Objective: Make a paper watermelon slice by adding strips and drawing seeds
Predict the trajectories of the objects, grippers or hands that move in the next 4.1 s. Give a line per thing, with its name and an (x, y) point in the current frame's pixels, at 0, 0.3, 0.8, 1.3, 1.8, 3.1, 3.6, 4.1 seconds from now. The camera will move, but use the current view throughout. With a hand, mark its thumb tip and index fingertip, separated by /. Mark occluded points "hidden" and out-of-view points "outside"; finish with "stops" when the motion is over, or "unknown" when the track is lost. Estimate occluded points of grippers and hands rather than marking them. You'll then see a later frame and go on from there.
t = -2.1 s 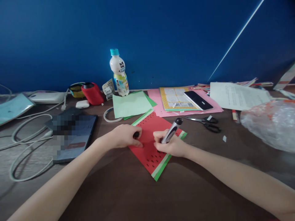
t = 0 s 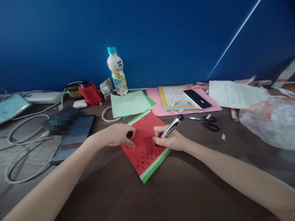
black and white marker pen: (171, 129) (170, 129) (174, 124) (170, 128) (172, 122) (171, 122) (171, 117) (170, 118)
black marker cap: (130, 134) (130, 136) (136, 137) stops
left hand: (136, 146)/(128, 141) (135, 145)/(129, 142) (142, 144)/(134, 142) (141, 143)/(133, 141) (142, 143)/(135, 142) (141, 144)/(132, 143) stops
right hand: (154, 140)/(163, 140) (154, 140)/(163, 140) (156, 135)/(167, 136) (154, 140)/(164, 140) (158, 134)/(167, 135) (159, 133)/(166, 133) (162, 129)/(169, 131) (162, 130)/(170, 130)

